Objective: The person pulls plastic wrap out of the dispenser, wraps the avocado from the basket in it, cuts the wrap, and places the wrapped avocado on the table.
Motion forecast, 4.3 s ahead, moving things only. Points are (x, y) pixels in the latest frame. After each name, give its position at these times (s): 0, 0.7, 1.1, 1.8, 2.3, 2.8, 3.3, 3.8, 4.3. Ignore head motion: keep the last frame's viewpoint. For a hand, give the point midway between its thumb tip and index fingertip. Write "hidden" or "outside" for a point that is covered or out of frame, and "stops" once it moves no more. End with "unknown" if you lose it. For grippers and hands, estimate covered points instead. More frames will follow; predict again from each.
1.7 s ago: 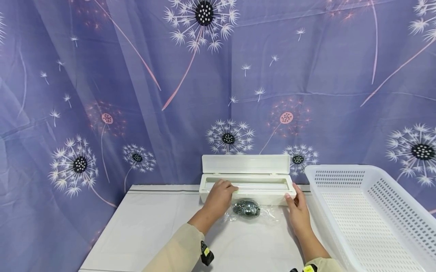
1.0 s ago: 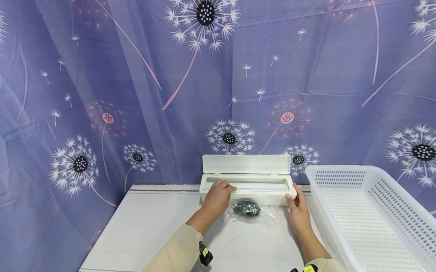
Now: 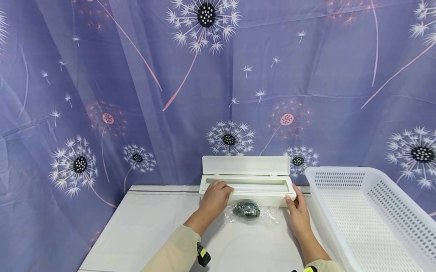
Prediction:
left hand: (234, 191) (232, 191) (231, 192) (229, 191) (228, 191) (226, 191) (224, 191) (222, 191) (220, 191)

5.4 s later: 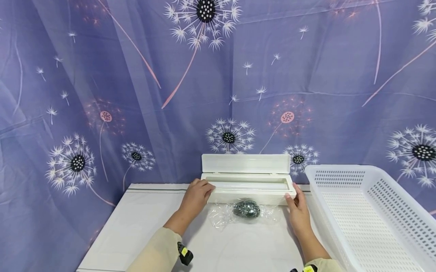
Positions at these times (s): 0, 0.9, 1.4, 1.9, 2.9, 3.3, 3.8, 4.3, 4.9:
left hand: (216, 189) (213, 189) (211, 190) (207, 190) (207, 189) (232, 202) (244, 207) (247, 207) (248, 209)

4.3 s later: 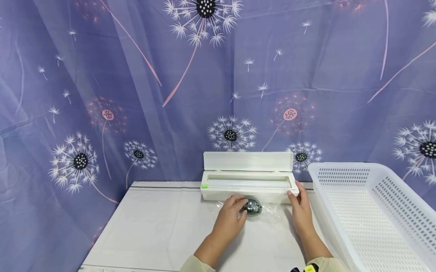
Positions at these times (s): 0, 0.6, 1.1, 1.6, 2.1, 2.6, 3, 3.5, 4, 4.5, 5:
dark green avocado in clear plastic wrap: (249, 206) (250, 206) (250, 206) (252, 206) (252, 206) (252, 205) (252, 205) (251, 211) (252, 216) (252, 220) (251, 216)
left hand: (249, 206) (250, 207) (250, 207) (250, 206) (250, 206) (248, 206) (248, 206) (251, 211) (255, 214) (253, 212) (254, 211)
right hand: (296, 186) (297, 185) (283, 186) (256, 204) (258, 205) (258, 203) (258, 202) (258, 204) (260, 206) (259, 209) (256, 208)

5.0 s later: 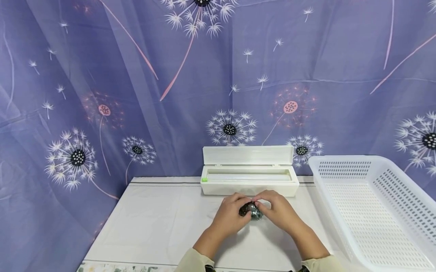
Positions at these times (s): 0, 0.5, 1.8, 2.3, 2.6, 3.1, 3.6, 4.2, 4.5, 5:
dark green avocado in clear plastic wrap: (251, 211) (250, 208) (253, 203) (256, 203) (257, 205) (256, 204) (254, 204) (248, 207) stops
left hand: (254, 206) (253, 208) (257, 201) (260, 202) (261, 205) (258, 203) (258, 196) (246, 192) stops
right hand: (256, 202) (253, 201) (260, 189) (262, 188) (263, 192) (262, 191) (259, 192) (252, 193) stops

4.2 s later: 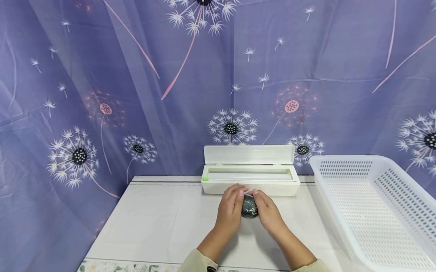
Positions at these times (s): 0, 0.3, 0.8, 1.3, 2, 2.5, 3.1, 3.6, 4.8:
left hand: (247, 191) (243, 190) (244, 191) (245, 189) (243, 191) (242, 192) (248, 195) (246, 197) (247, 200)
right hand: (253, 193) (252, 194) (253, 193) (255, 192) (249, 194) (250, 196) (253, 196) (251, 198) (247, 206)

